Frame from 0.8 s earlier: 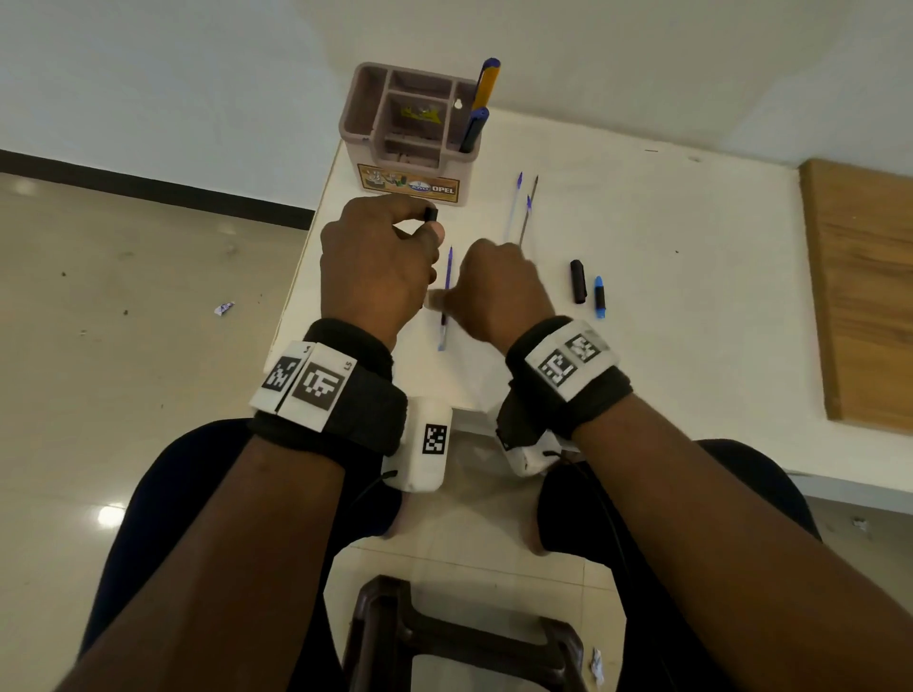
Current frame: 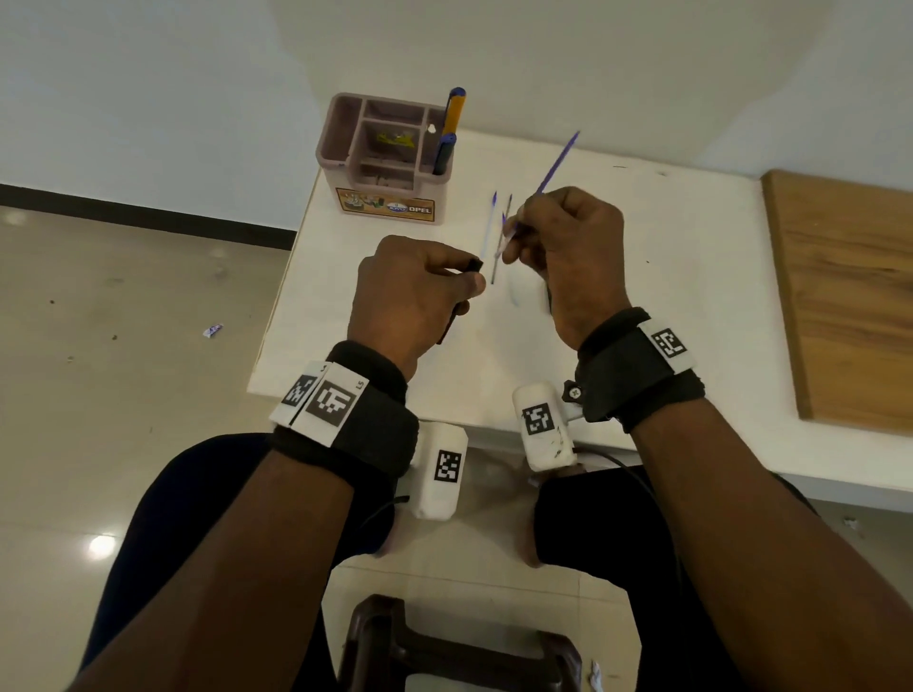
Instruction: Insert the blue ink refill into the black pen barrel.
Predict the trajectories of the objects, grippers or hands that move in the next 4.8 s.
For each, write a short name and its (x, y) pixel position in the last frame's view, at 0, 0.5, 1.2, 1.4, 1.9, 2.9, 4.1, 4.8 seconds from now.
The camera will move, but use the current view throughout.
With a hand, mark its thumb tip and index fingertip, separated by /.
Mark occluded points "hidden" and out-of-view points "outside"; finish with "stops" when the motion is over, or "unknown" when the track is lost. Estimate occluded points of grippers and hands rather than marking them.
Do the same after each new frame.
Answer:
black pen barrel: (456, 307) (500, 310) (514, 310) (510, 310) (516, 314) (541, 279) (533, 270) (535, 269)
blue ink refill: (542, 185) (551, 216) (546, 252) (544, 244) (554, 250) (562, 254) hidden hidden
blue and black pen grip section: (576, 310) (576, 310) (576, 310) (576, 310) (592, 276) (595, 213) (556, 247) (558, 247)
left hand: (482, 274)/(474, 261) (530, 270)/(526, 254) (541, 272)/(536, 257) (534, 271)/(531, 258) (542, 276)/(538, 262) (549, 281)/(545, 267) (543, 271)/(539, 256) (544, 269)/(540, 254)
right hand: (531, 211)/(523, 222) (538, 247)/(536, 257) (568, 211)/(553, 239) (600, 236)/(595, 254) (587, 265)/(596, 242) (599, 211)/(606, 184) (562, 228)/(557, 246) (562, 213)/(558, 241)

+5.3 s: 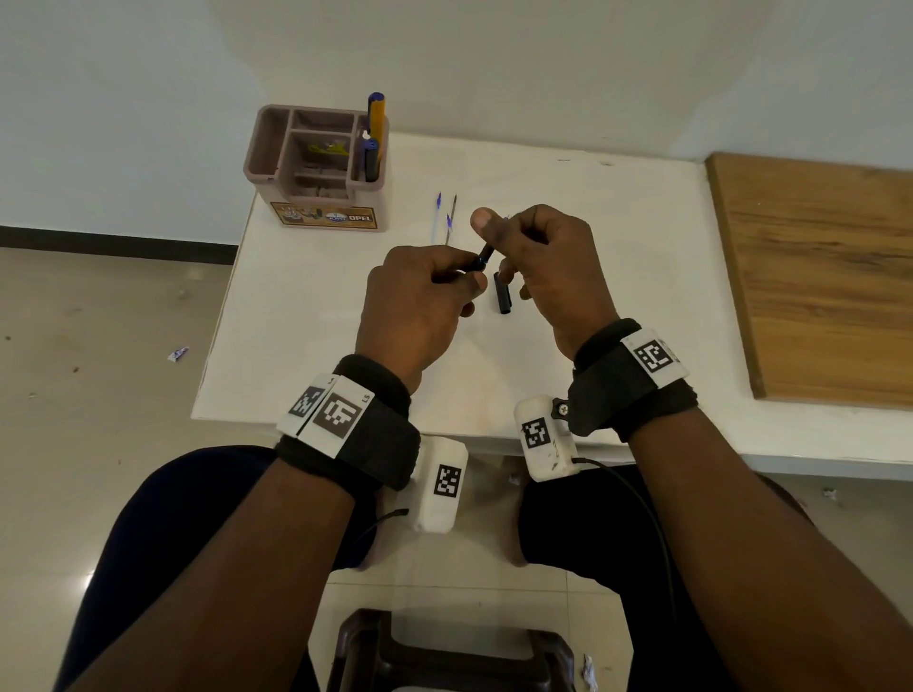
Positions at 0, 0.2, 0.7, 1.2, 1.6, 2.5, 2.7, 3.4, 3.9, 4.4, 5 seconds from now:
black pen barrel: (472, 270) (468, 268) (469, 268) (468, 266) (470, 267) (463, 276) (468, 278) (469, 267) (451, 260) (417, 237) (350, 137)
black pen cap: (502, 294) (502, 294) (502, 294) (502, 294) (502, 294) (510, 259) (522, 201) (488, 224) (471, 227) (458, 164) (338, 69)
left hand: (481, 268)/(479, 255) (479, 267)/(474, 253) (477, 268)/(473, 253) (470, 267)/(473, 258) (477, 269)/(476, 262) (467, 280)/(464, 271) (474, 280)/(471, 274) (471, 269)/(473, 262) (454, 262)/(453, 251) (410, 247)/(380, 232) (390, 227)/(369, 218)
right hand: (485, 213)/(499, 244) (494, 221)/(486, 235) (495, 223)/(488, 236) (495, 233)/(477, 231) (484, 232)/(481, 246) (511, 250)/(512, 228) (532, 206)/(533, 178) (495, 225)/(497, 195) (475, 231)/(481, 205) (457, 169)/(478, 134) (352, 73)/(350, 46)

